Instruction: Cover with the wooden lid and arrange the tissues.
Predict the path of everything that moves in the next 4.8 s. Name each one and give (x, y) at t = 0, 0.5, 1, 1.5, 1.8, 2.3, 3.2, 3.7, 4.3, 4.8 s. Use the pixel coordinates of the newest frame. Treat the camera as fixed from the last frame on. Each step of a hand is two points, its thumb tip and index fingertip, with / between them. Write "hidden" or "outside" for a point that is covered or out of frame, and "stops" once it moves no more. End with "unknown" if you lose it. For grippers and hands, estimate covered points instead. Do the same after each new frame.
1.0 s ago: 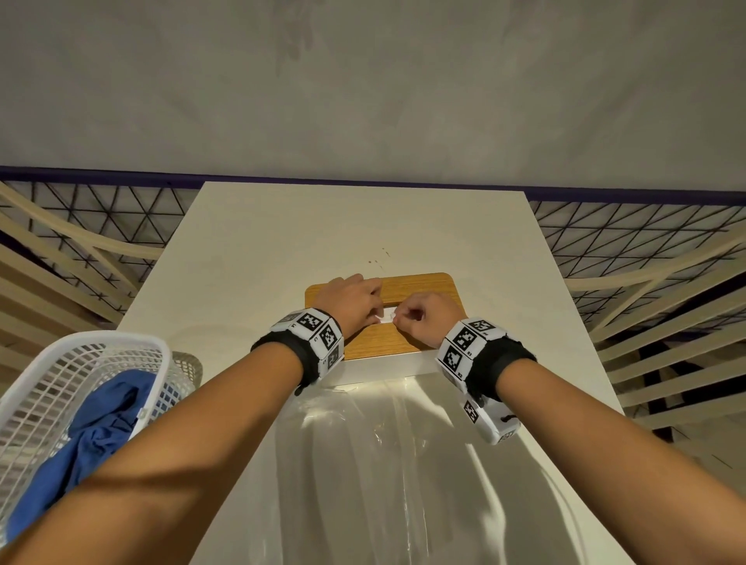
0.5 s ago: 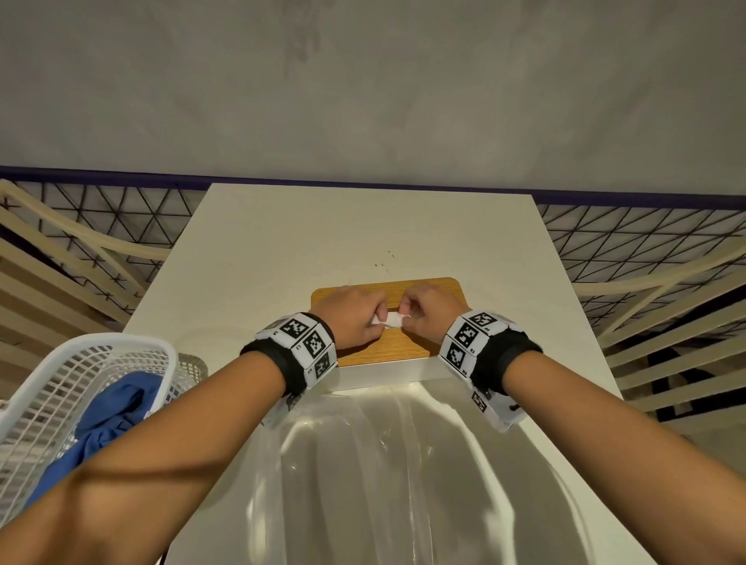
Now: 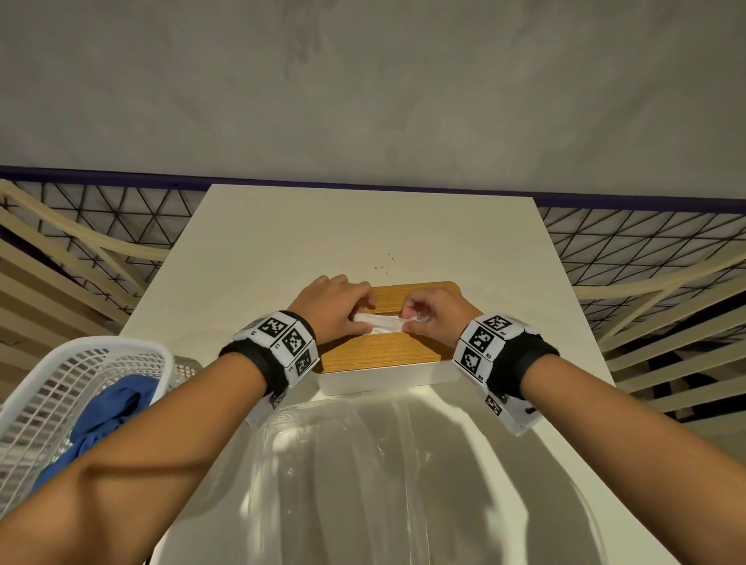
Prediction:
left hand: (376, 324)/(375, 303) (377, 324)/(386, 303) (382, 319)/(385, 319) (385, 332)/(374, 321) (373, 336)/(366, 333) (377, 332)/(358, 331) (351, 323)/(338, 325) (352, 329)/(347, 322) (350, 310)/(336, 321) (331, 325)/(315, 304)
right hand: (402, 327)/(404, 320) (401, 313)/(403, 318) (401, 316)/(400, 321) (390, 331)/(389, 326) (371, 352)/(368, 335) (406, 335)/(401, 325) (440, 316)/(453, 312) (416, 337)/(407, 322) (444, 307)/(441, 302) (476, 299)/(479, 285)

